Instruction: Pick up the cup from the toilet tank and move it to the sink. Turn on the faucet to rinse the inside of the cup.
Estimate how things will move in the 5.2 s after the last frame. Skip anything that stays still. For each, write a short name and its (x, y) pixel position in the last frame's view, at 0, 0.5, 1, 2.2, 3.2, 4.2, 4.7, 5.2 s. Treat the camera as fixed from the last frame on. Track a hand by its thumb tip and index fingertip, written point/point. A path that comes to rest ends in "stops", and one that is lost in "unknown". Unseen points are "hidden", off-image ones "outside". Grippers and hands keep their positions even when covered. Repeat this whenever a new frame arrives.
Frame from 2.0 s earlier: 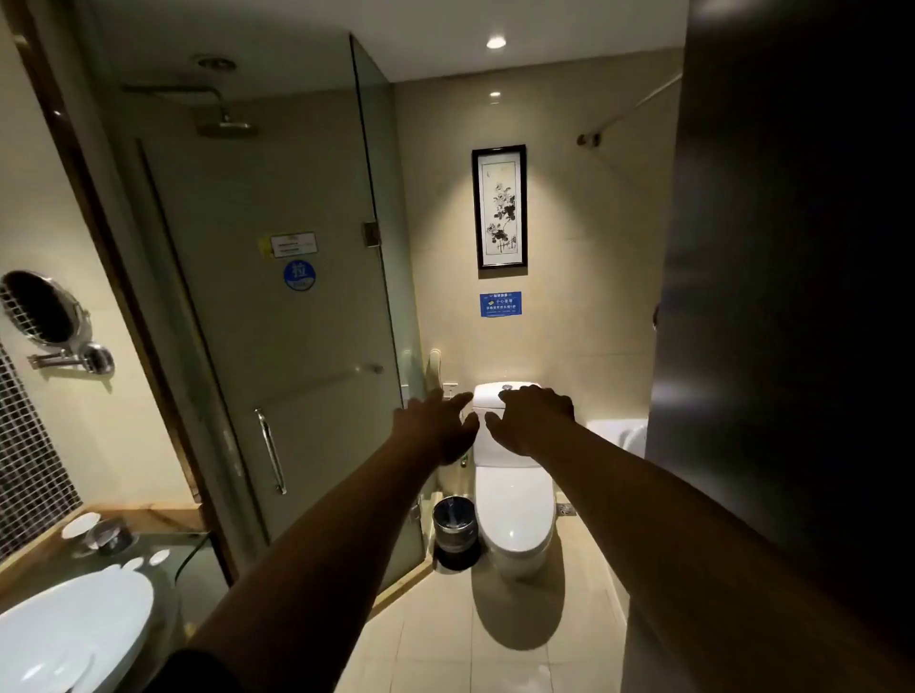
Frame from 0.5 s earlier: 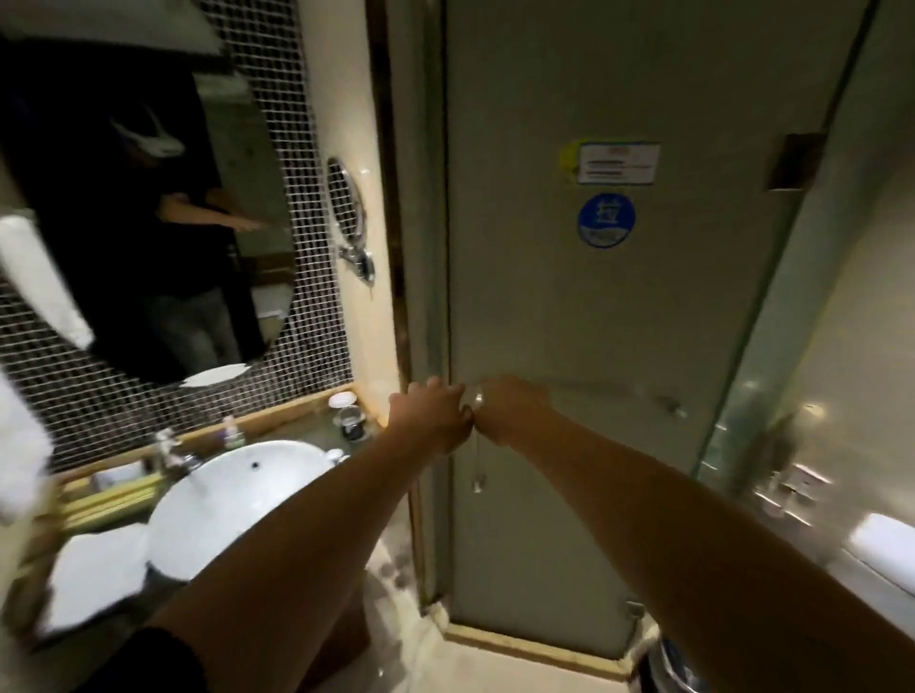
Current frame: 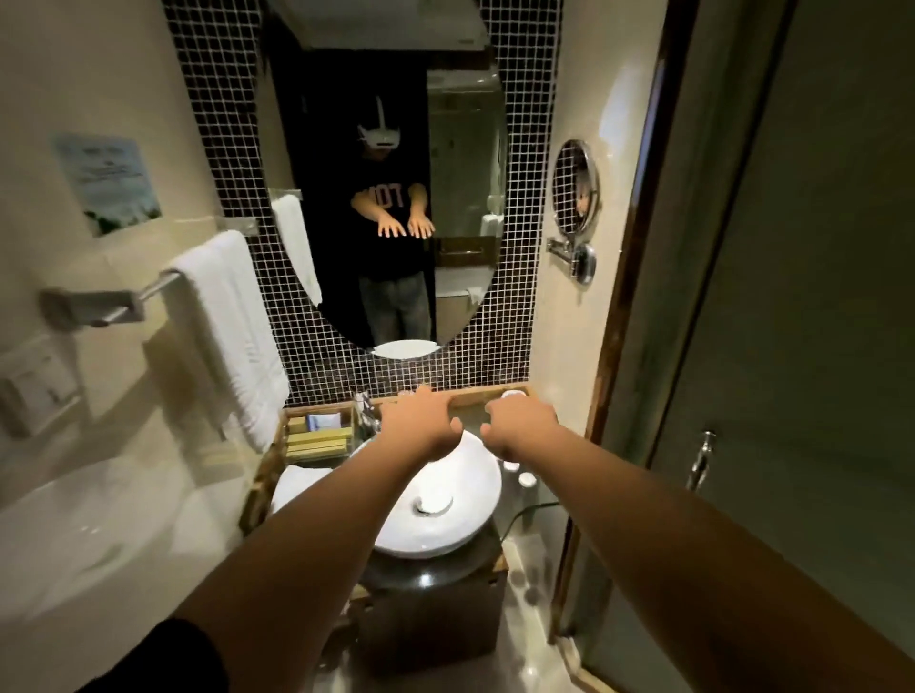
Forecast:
white shell-shaped dish: (435, 500) (435, 500) (435, 500) (438, 495) (415, 454) (422, 450) (414, 469) (383, 475)
left hand: (458, 421)/(451, 401) (420, 400)/(412, 383) (413, 425)/(406, 414) (441, 509)/(423, 485) (410, 482)/(398, 456) (400, 480)/(391, 459) (385, 459)/(382, 453) (335, 496)/(310, 477)
right hand: (490, 428)/(491, 421) (447, 389)/(449, 386) (430, 420)/(428, 413) (448, 490)/(446, 490) (436, 457)/(425, 452) (437, 450)/(434, 447) (428, 472)/(427, 466) (395, 474)/(393, 470)

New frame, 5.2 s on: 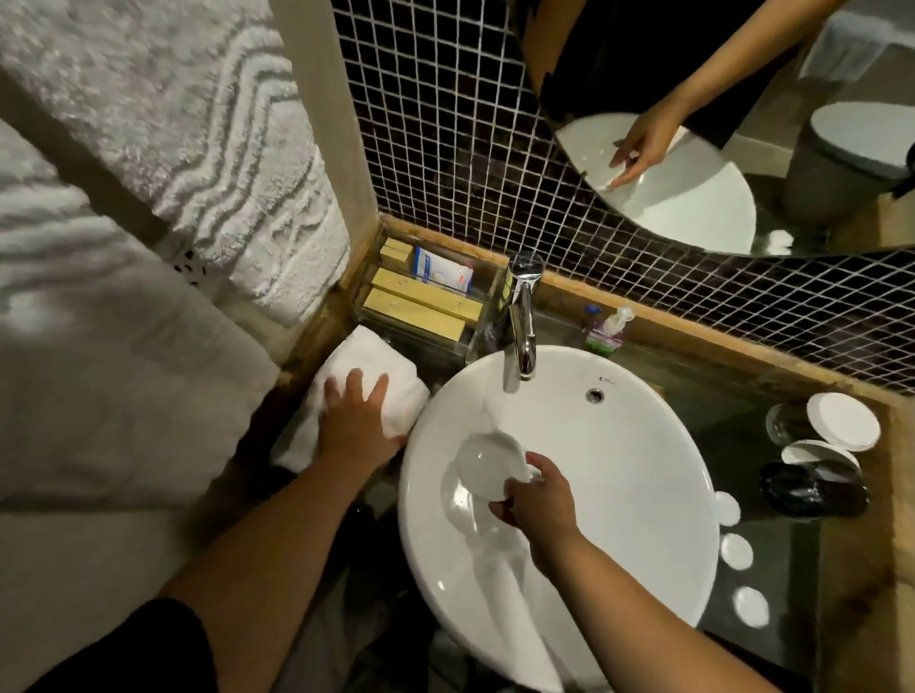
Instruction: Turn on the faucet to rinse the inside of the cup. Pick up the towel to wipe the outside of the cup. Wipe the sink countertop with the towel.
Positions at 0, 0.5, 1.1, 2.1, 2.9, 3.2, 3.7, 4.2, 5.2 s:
white shell-shaped dish: (490, 466) (480, 456) (522, 467) hidden hidden (525, 450) (534, 463) (533, 476) (702, 466)
small white folded towel: (357, 396) (389, 394) (443, 442) (515, 442) (480, 435) (421, 413) (365, 384) (360, 374) (360, 374)
left hand: (406, 437)/(380, 377) (394, 410)/(405, 368) (462, 497)/(502, 432) (518, 505)/(552, 477) (485, 515)/(529, 467) (431, 460)/(481, 407) (398, 421)/(403, 373) (417, 417)/(409, 379) (665, 514)/(714, 418)
right hand: (511, 492)/(513, 457) (505, 480)/(503, 445) (522, 484)/(510, 443) (568, 474)/(552, 478) (560, 468)/(535, 450) (563, 455)/(540, 434) (567, 473)/(547, 447) (571, 489)/(550, 461) (681, 526)/(746, 424)

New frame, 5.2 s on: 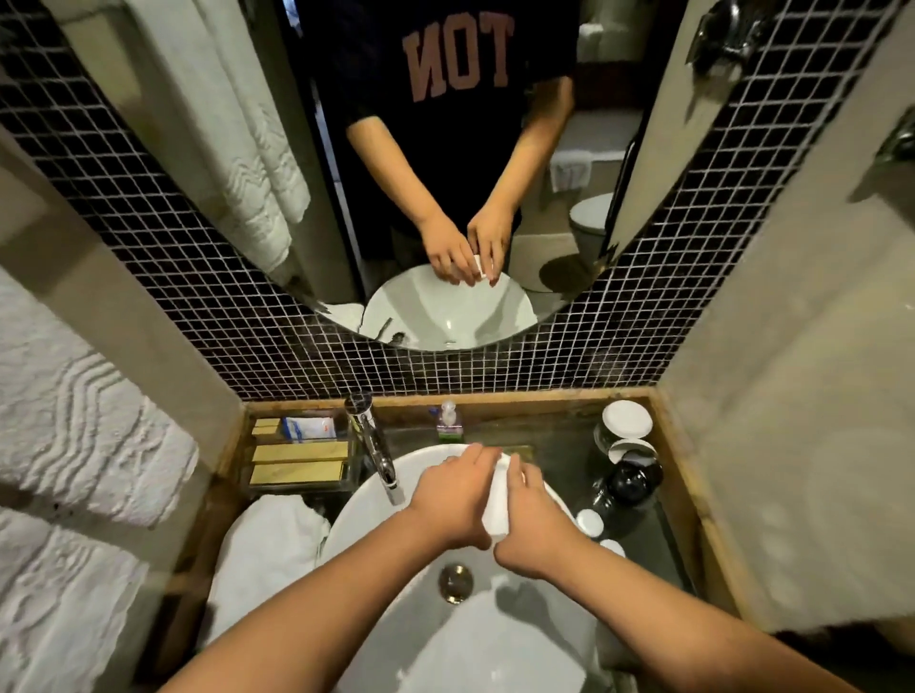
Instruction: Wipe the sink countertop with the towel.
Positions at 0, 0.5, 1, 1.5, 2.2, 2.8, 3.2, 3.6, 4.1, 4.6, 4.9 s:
white shell-shaped dish: (497, 497) (561, 453) (558, 466) (555, 472) (550, 455) stops
small round white soap: (589, 523) (589, 523) hidden hidden (593, 520) (577, 493) (568, 477) (559, 462) hidden hidden hidden
small round white soap: (612, 549) (612, 549) (612, 549) (612, 549) (611, 551) (611, 553) (588, 510) (578, 492) (560, 459) (554, 451) (554, 451)
left hand: (492, 544)/(496, 460) (563, 464)/(560, 420) (554, 467)/(552, 448) (554, 458)/(551, 440) (598, 527)/(595, 506) (606, 527)/(604, 516) (588, 478)/(579, 457) (562, 463)/(559, 444) (539, 455)/(539, 447) (529, 458)/(528, 455) (530, 457)/(532, 452)
right hand: (496, 548)/(515, 455) (548, 478)/(563, 430) (561, 469)/(559, 442) (556, 482)/(561, 439) (610, 526)/(601, 517) (606, 552)/(617, 516) (578, 520)/(586, 517) (570, 495)/(578, 489) (548, 458)/(558, 453) (542, 457)/(555, 454) (548, 453)/(559, 444)

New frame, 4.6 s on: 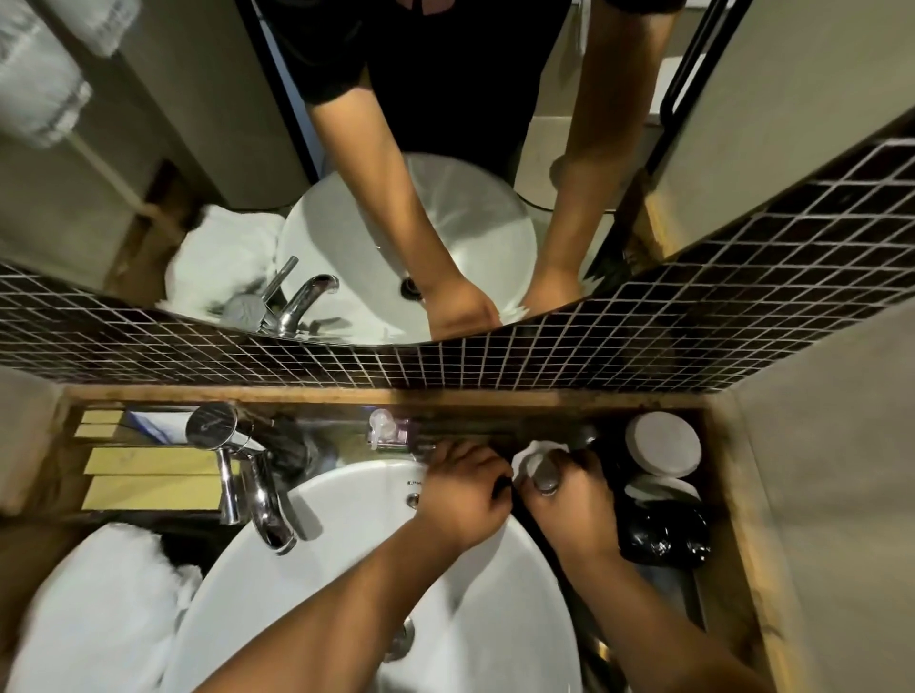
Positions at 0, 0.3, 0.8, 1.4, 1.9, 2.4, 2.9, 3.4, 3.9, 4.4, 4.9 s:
white shell-shaped dish: (535, 460) (535, 460) (535, 460) (535, 460) (535, 460) (535, 460) (535, 460) (535, 460) (535, 460) (539, 483) (539, 477)
small round white soap: hidden hidden hidden outside (611, 605) (548, 477) (552, 480) (548, 484) stops
left hand: (505, 493)/(504, 485) (507, 491)/(511, 476) (567, 596)/(565, 576) outside/(642, 675) (563, 607)/(559, 544) (523, 511)/(521, 474) (539, 495)/(539, 453) (530, 502)/(545, 452) (540, 497)/(543, 456) (537, 504)/(517, 451) (545, 504)/(522, 447)
right hand: (526, 487)/(545, 481) (535, 483)/(553, 465) (609, 667)/(603, 625) outside (599, 610)/(604, 578) (535, 481)/(541, 459) (540, 482)/(545, 459) (546, 505)/(544, 467) (541, 500)/(542, 455) (541, 522)/(560, 465) (536, 515)/(556, 469)

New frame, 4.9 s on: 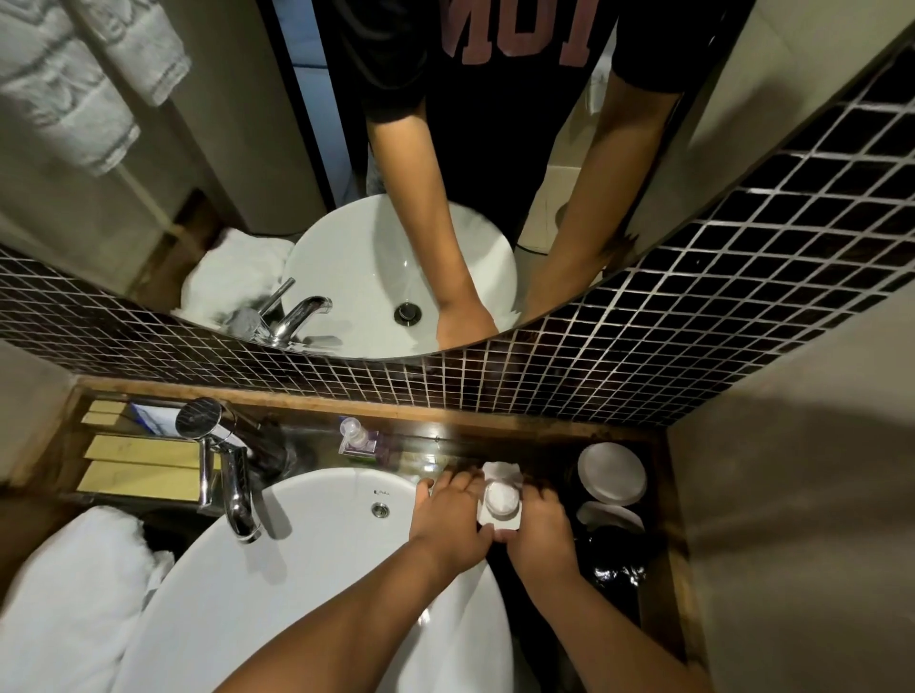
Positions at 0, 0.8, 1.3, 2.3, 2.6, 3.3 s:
white shell-shaped dish: (500, 499) (500, 494) (475, 506) (403, 540) stops
small white folded towel: (80, 600) (80, 600) (80, 600) (74, 595) (81, 610) (47, 612)
small round white soap: (500, 499) (499, 496) hidden hidden hidden (429, 531)
left hand: (498, 522)/(483, 467) (493, 512)/(485, 457) (415, 543)/(422, 483) (80, 683)/(58, 625) outside/(73, 658) (137, 661)/(97, 595)
right hand: (491, 533)/(516, 491) (496, 530)/(519, 484) (425, 529)/(463, 472) (95, 608)/(92, 580) (110, 609)/(98, 582) (99, 649)/(115, 572)

